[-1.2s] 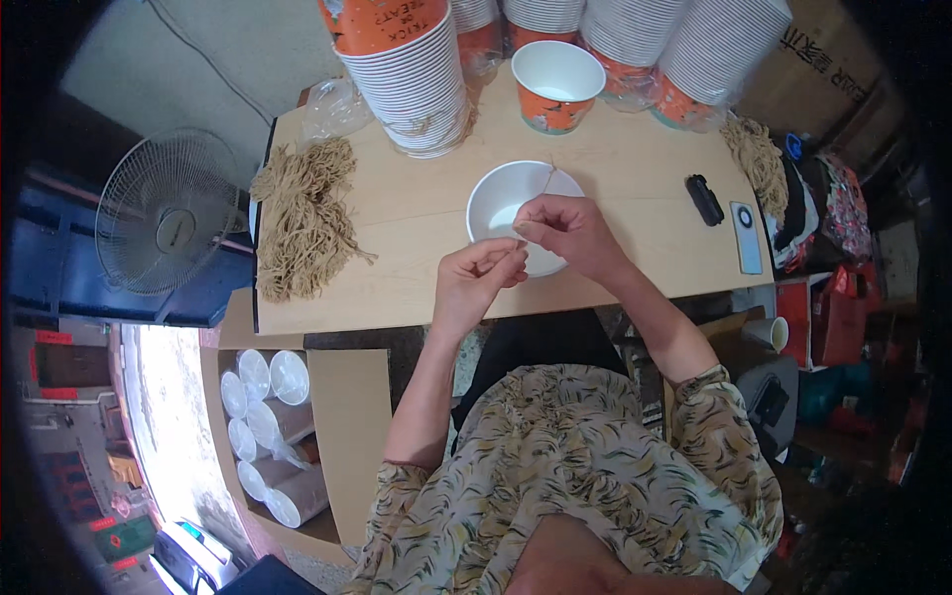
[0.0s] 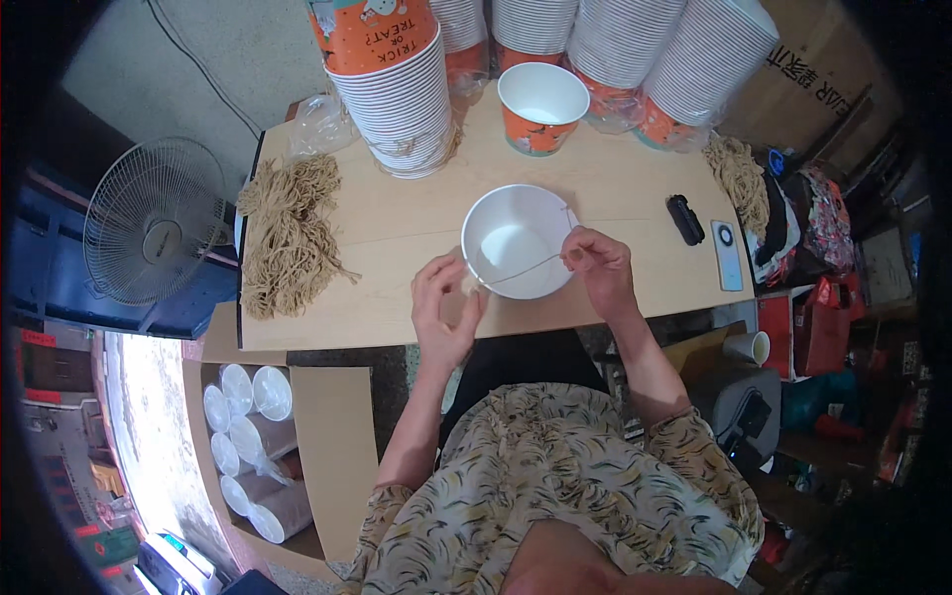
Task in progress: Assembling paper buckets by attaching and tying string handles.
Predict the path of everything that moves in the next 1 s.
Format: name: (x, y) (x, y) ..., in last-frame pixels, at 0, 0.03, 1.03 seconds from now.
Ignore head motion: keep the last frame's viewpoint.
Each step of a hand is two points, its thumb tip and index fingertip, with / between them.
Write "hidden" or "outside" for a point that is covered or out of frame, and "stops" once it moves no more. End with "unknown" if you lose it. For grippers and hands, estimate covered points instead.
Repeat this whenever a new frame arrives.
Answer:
orange Halloween paper bucket: (519, 242) (519, 243) (451, 141)
left hand: (475, 290)/(467, 271) (476, 289)/(465, 267) (428, 222)/(427, 201)
right hand: (572, 249)/(566, 257) (572, 248)/(566, 256) (531, 229)/(534, 36)

